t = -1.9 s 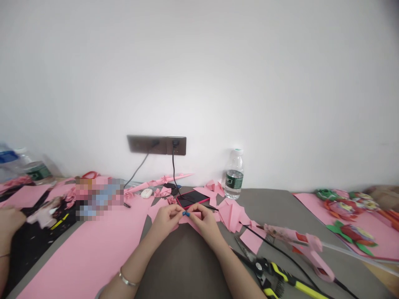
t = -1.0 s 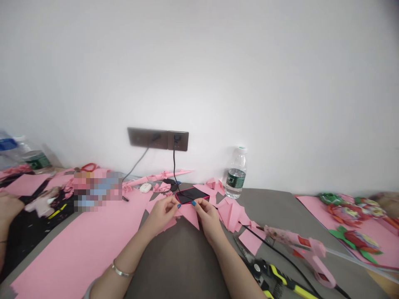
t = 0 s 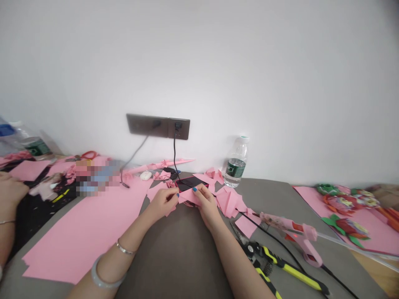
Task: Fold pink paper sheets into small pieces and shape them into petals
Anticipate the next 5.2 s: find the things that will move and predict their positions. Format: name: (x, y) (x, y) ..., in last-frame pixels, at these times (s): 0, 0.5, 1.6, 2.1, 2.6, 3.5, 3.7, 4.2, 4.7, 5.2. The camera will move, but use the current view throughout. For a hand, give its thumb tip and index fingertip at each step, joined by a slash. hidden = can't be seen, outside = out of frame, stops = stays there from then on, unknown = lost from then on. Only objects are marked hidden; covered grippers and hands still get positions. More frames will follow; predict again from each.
narrow folded pink paper: (188, 196) (185, 188) (208, 179) stops
small pink paper sheet: (156, 193) (156, 193) (163, 200) (163, 193) (182, 188) (179, 192) (177, 194) (179, 191) (183, 199) (183, 204)
left hand: (177, 195)/(171, 204) (178, 190)/(180, 192) (167, 195)/(165, 181) (157, 180)/(159, 179) (171, 181)/(174, 180) (176, 182)/(180, 186) (181, 187)/(180, 187) (178, 185)/(178, 184) (186, 200)/(190, 190) (185, 197)/(188, 198)
right hand: (194, 187)/(197, 194) (203, 183)/(189, 185) (210, 182)/(204, 176) (199, 186)/(200, 171) (193, 187)/(192, 191) (191, 197)/(181, 191) (190, 198)/(178, 195) (189, 191)/(190, 183) (191, 189)/(193, 195) (192, 189)/(190, 190)

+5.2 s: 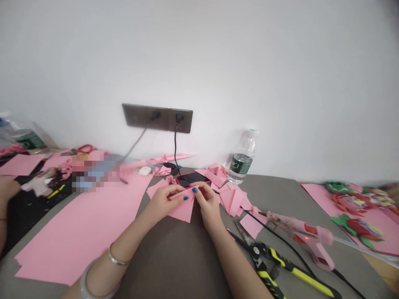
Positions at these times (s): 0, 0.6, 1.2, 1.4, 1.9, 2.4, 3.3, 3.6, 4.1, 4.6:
small pink paper sheet: (184, 205) (184, 208) (181, 189) (185, 195) (188, 195) stops
left hand: (186, 195)/(190, 196) (189, 199)/(191, 201) (181, 183)/(183, 187) (187, 189)/(187, 189) (178, 182)/(178, 183) (178, 182)/(180, 184) (179, 183)/(182, 185) (176, 183)/(180, 182) stops
right hand: (194, 187)/(192, 187) (193, 187)/(193, 193) (182, 195)/(185, 197) (190, 189)/(189, 192) (190, 190)/(189, 194) (192, 189)/(190, 195) stops

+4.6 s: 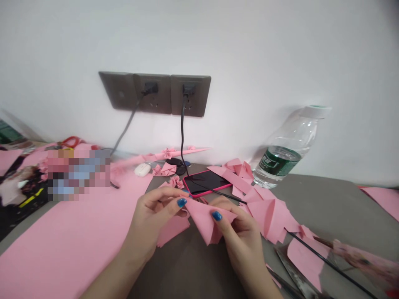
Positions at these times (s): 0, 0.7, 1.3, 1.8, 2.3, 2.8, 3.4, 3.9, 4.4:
small pink paper sheet: (209, 220) (208, 218) (205, 220) (208, 218) (207, 218) (205, 218) (206, 220) (198, 227) (191, 234)
left hand: (186, 197)/(186, 197) (184, 194)/(186, 195) (180, 191)/(181, 202) (195, 203)/(202, 205) (193, 201)/(200, 209) (191, 201)/(195, 202) (186, 197)/(188, 215) (174, 197)/(164, 222) (165, 199)/(154, 223)
right hand: (215, 209)/(210, 220) (215, 210)/(210, 217) (209, 211)/(206, 222) (214, 208)/(212, 220) (214, 210)/(210, 221) (212, 208)/(208, 220) (210, 208)/(210, 223) (204, 214)/(207, 233) (197, 221)/(202, 239)

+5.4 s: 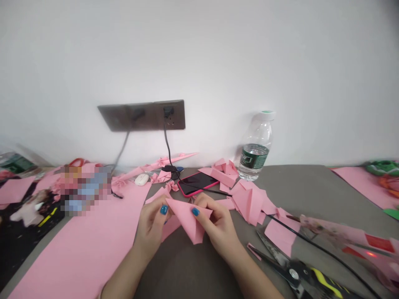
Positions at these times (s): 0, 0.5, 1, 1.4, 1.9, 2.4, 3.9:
left hand: (166, 203)/(167, 223) (163, 201)/(159, 224) (182, 209)/(174, 230) (181, 208)/(172, 233) (184, 211)/(181, 235) (183, 213)/(184, 235) (183, 205)/(171, 226)

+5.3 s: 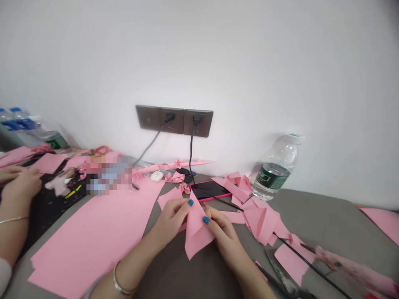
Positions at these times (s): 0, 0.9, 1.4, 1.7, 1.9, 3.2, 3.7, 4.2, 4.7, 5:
small pink paper sheet: (197, 228) (205, 253) (211, 249) (213, 237) (212, 232) (206, 208) (209, 215) (206, 216) (205, 218) (204, 220)
left hand: (194, 200)/(181, 216) (207, 222)/(191, 232) (211, 222)/(193, 230) (209, 222)/(192, 230) (202, 215)/(190, 230) (200, 206)/(195, 207) (200, 209)/(195, 208) (195, 208)/(197, 212) (199, 214)/(199, 218) (196, 213)/(197, 222)
right hand: (203, 215)/(212, 229) (207, 214)/(214, 230) (214, 208)/(221, 225) unknown

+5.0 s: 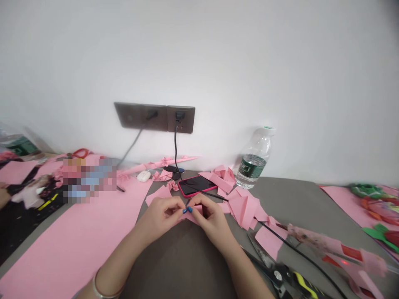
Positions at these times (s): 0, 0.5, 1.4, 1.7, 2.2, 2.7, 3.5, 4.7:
small pink paper sheet: (192, 215) (191, 217) (188, 209) (151, 168) (153, 177) stops
small pink paper sheet: (160, 197) (160, 197) (160, 197) (160, 197) (160, 197) (160, 197) (173, 192) (188, 210)
left hand: (183, 209)/(185, 217) (182, 207)/(179, 216) (174, 199)/(172, 208) (144, 174)/(144, 169) (147, 183)/(147, 168) (162, 198)/(158, 189) (158, 181)/(161, 180) (185, 205)/(188, 198)
right hand: (189, 207)/(189, 210) (191, 204)/(189, 206) (198, 200)/(194, 198) (207, 195)/(201, 187) (209, 197)/(205, 189) (212, 196)/(208, 189) (203, 197)/(201, 188) (197, 198)/(196, 195)

